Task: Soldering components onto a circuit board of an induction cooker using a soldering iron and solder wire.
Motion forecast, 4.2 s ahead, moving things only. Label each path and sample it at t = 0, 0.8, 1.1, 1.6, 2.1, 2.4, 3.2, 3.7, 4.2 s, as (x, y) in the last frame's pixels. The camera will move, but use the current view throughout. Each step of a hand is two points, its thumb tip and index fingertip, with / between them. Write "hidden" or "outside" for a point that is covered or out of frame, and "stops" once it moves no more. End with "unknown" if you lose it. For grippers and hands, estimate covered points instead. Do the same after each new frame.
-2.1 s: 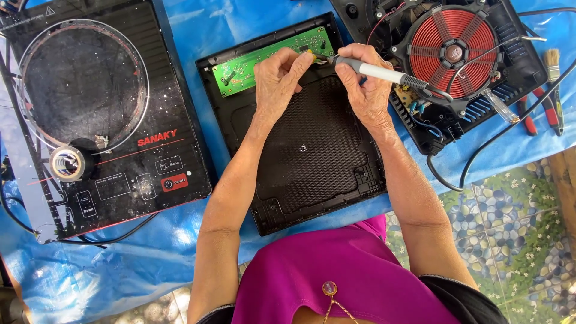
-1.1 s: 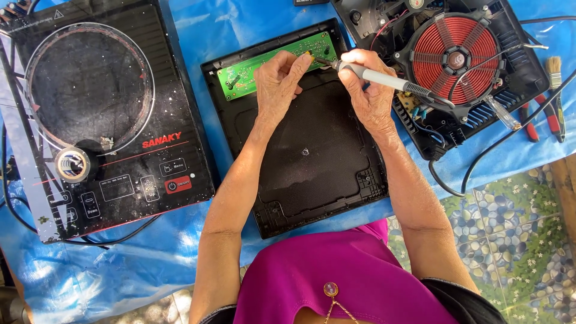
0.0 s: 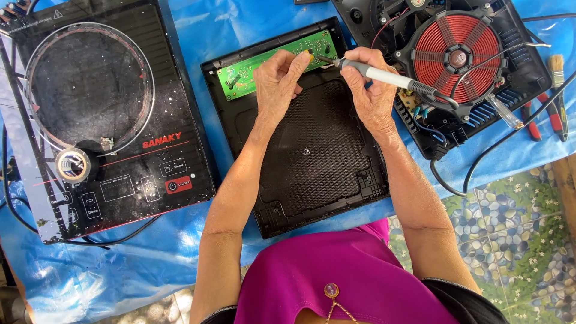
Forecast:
white and gray soldering iron: (377, 75) (376, 75) (378, 75) (361, 82) stops
yellow solder wire spool: (308, 56) (306, 58) (297, 59) (285, 73) (285, 71) (287, 70) (294, 64) (289, 66) (287, 67)
left hand: (308, 55)/(303, 71) (305, 55)/(299, 74) (297, 59)/(289, 79) (282, 67)/(283, 83) (282, 66)/(285, 84) (285, 69)/(287, 83) (292, 60)/(292, 77) (287, 59)/(288, 77) (285, 61)/(286, 78)
right hand: (347, 66)/(347, 55) (345, 67)/(345, 58) (346, 67)/(347, 57) (330, 77)/(331, 64) (325, 78)/(328, 62) stops

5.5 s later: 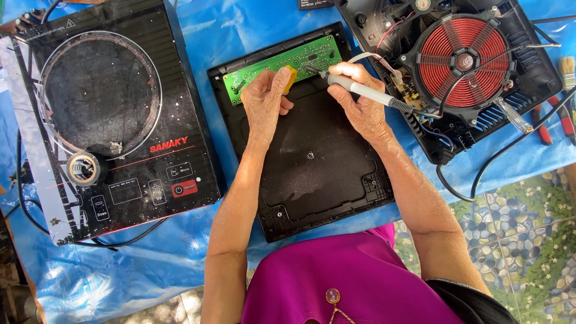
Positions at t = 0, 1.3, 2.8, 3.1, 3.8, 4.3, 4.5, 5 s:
left hand: (287, 69)/(289, 88) (279, 75)/(283, 92) (274, 77)/(280, 92) stops
right hand: (328, 83)/(331, 67) (323, 90)/(325, 74) stops

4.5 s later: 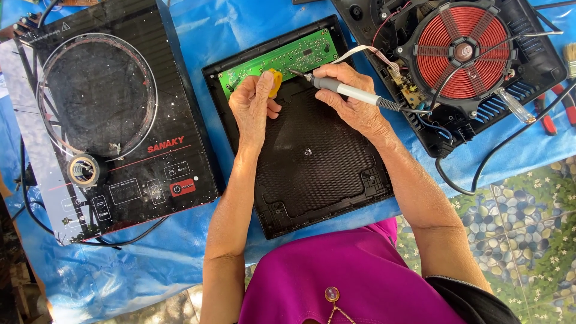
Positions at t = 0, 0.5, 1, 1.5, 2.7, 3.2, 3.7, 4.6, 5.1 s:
white and gray soldering iron: (347, 91) (348, 89) (347, 89) (348, 89) (348, 92) (344, 93) (341, 101) stops
yellow solder wire spool: (274, 82) (274, 82) (274, 82) (275, 83) (272, 81) (272, 81) (272, 82) (261, 87) (246, 101)
left hand: (268, 74)/(273, 91) (267, 75)/(273, 91) (268, 75)/(274, 91) (268, 75)/(274, 92) (264, 75)/(272, 91) (266, 75)/(272, 91) (265, 75)/(271, 92) (254, 81)/(257, 104) (239, 99)/(247, 114)
right hand: (316, 89)/(316, 72) (316, 88)/(315, 69) (315, 87)/(316, 70) (316, 88)/(316, 70) (316, 91)/(315, 73) (313, 93)/(312, 73) (311, 100)/(311, 79) (312, 103)/(310, 80) (308, 105)/(306, 81)

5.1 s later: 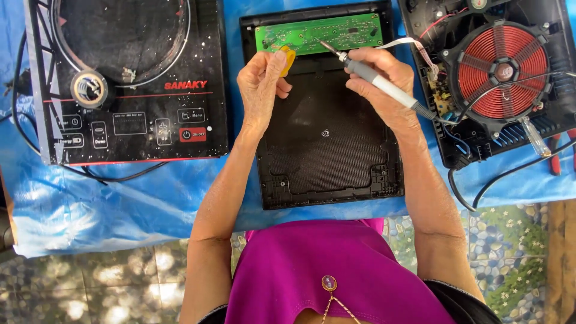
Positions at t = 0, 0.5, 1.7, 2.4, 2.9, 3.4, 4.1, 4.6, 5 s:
white and gray soldering iron: (382, 84) (374, 51) (352, 59) (350, 70) stops
yellow solder wire spool: (285, 60) (284, 66) (280, 71) stops
left hand: (280, 54)/(281, 75) (283, 70)/(285, 79) (294, 76)/(284, 78) stops
right hand: (344, 83)/(351, 56) (333, 50)/(336, 32) (321, 56)/(322, 35) (320, 60)/(317, 47) stops

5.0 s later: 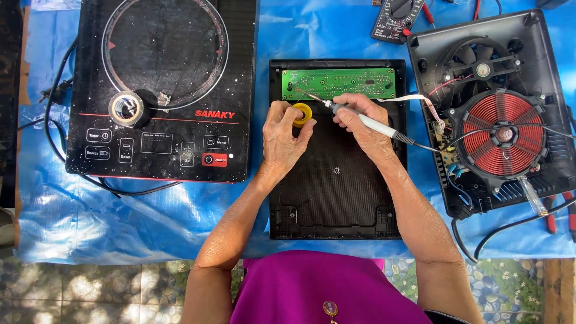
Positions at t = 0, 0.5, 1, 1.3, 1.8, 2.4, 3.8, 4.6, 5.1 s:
left hand: (312, 120)/(300, 121) (312, 119)/(301, 120) (313, 119)/(300, 120) (314, 121)/(302, 122) (315, 121)/(304, 119) (317, 119)/(305, 117) (322, 115)/(308, 114) stops
right hand: (338, 107)/(335, 96) (337, 108)/(336, 98) (336, 110)/(336, 99) (349, 103)/(349, 92) (346, 106)/(345, 96) (348, 107)/(345, 96) (342, 109)/(341, 100) stops

